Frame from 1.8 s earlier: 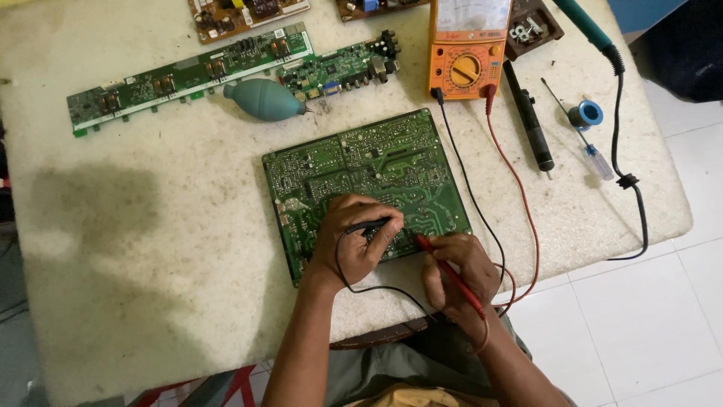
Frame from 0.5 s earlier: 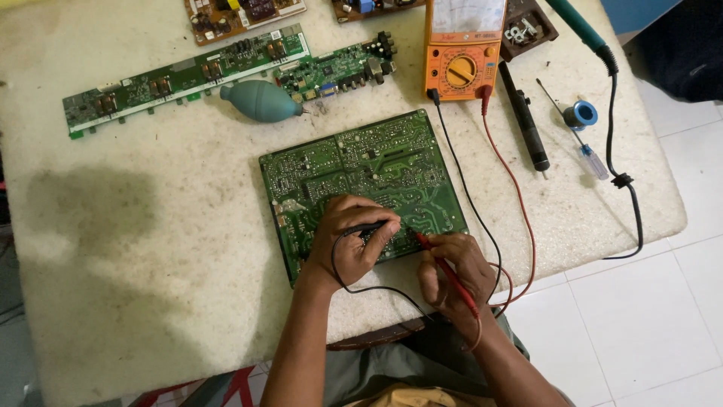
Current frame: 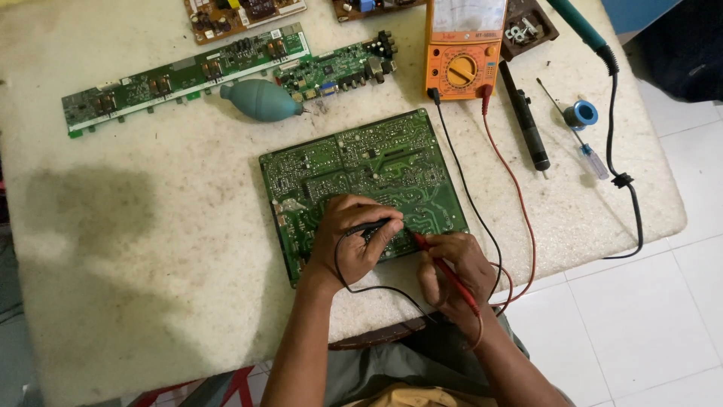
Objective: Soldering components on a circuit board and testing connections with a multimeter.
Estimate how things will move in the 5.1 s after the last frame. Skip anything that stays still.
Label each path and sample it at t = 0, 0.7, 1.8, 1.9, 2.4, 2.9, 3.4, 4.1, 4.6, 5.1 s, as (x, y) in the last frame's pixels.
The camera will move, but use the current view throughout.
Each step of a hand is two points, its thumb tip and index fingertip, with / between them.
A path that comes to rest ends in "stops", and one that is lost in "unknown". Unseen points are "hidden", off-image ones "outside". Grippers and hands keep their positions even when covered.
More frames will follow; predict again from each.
red multimeter probe: (447, 271) (450, 272) (449, 276) (449, 276) (484, 276) (490, 270) (486, 270) (486, 271) (486, 270) (480, 276)
right hand: (424, 252)/(427, 255) (425, 252)/(429, 255) (431, 254)/(433, 259) (429, 253)/(433, 259) (460, 250)/(464, 252) (458, 251)/(468, 254) (458, 253)/(468, 253) (458, 252)/(467, 254) (458, 252)/(468, 255) (446, 260)/(453, 260)

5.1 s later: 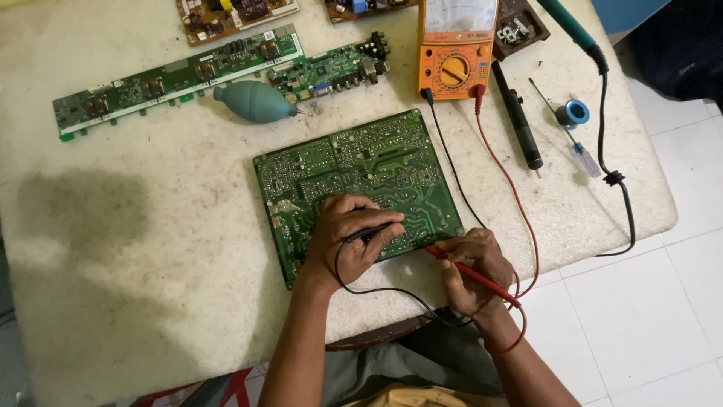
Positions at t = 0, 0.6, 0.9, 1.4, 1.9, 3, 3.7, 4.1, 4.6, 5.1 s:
red multimeter probe: (474, 275) (472, 276) (473, 281) (489, 281) (465, 287) (459, 288) stops
right hand: (440, 258)/(448, 259) (439, 260)/(448, 262) (447, 264)/(452, 265) (460, 259)/(462, 259) (427, 272)/(439, 269) (426, 268)/(433, 268) (431, 269)/(435, 270) (431, 271)/(432, 272) (424, 271)/(432, 268) (423, 269)/(432, 269)

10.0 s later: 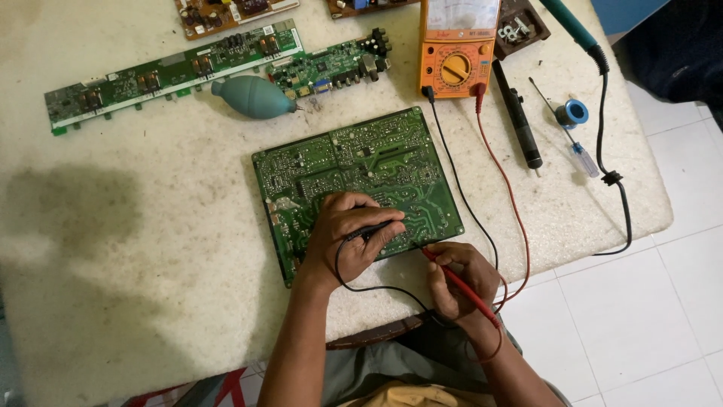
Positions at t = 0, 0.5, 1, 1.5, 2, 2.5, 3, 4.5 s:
red multimeter probe: (461, 285) (464, 286) (463, 282) (460, 279) (461, 280) (461, 281) (464, 286) (481, 270)
right hand: (427, 263)/(435, 262) (434, 261)/(440, 262) (434, 258)/(443, 258) (430, 257)/(438, 258) (432, 257)/(440, 258) (430, 256)/(438, 257) (441, 260)/(442, 259) (445, 247)/(452, 248)

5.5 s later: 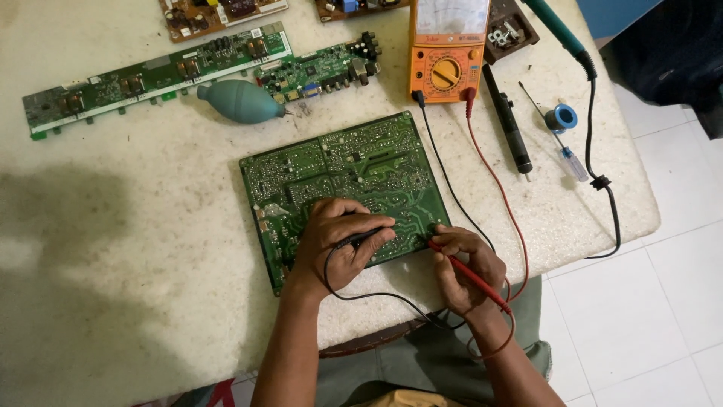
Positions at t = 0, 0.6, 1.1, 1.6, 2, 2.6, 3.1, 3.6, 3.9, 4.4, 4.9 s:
red multimeter probe: (471, 275) (480, 279) (480, 279) (480, 279) (483, 281) (481, 280) (481, 282) (487, 284) (486, 283) (485, 284) (501, 231)
black multimeter probe: (358, 236) (358, 237) (357, 237) (357, 237) (357, 237) (357, 237) (359, 238) (360, 237) (357, 235) (357, 235) (295, 266)
left hand: (387, 232)/(388, 222) (385, 233)/(388, 222) (387, 234)/(388, 222) (386, 233)/(388, 222) (387, 232)/(386, 223) (386, 233)/(387, 222) (385, 234)/(388, 223) (390, 233)/(394, 221) (385, 231)/(390, 218) (385, 230)/(390, 218) (329, 250)/(322, 229)
right hand: (437, 252)/(444, 253) (444, 256)/(452, 256) (443, 257)/(451, 257) (443, 257)/(449, 258) (445, 260)/(452, 260) (444, 258)/(451, 261) (444, 259)/(450, 263) (454, 252)/(451, 262) (454, 257)/(449, 262) (452, 259)/(447, 263) (472, 213)/(488, 208)

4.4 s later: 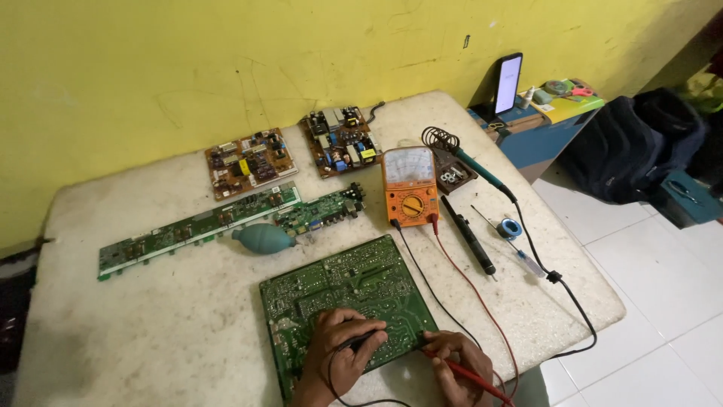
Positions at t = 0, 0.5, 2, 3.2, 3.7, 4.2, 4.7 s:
large green circuit board: (345, 317) (345, 317) (345, 317) (331, 267) stops
red multimeter probe: (468, 374) (474, 325) (462, 272) stops
black multimeter probe: (356, 339) (304, 366) (235, 357) stops
left hand: (381, 335)/(384, 324) (333, 353)/(326, 335) outside/(300, 399) (274, 280)/(259, 284) stops
right hand: (438, 354)/(436, 360) (450, 312)/(462, 306) (535, 317)/(523, 309) (397, 273)/(402, 253) (385, 282)/(402, 255) (409, 272)/(406, 253) (394, 276)/(401, 253)

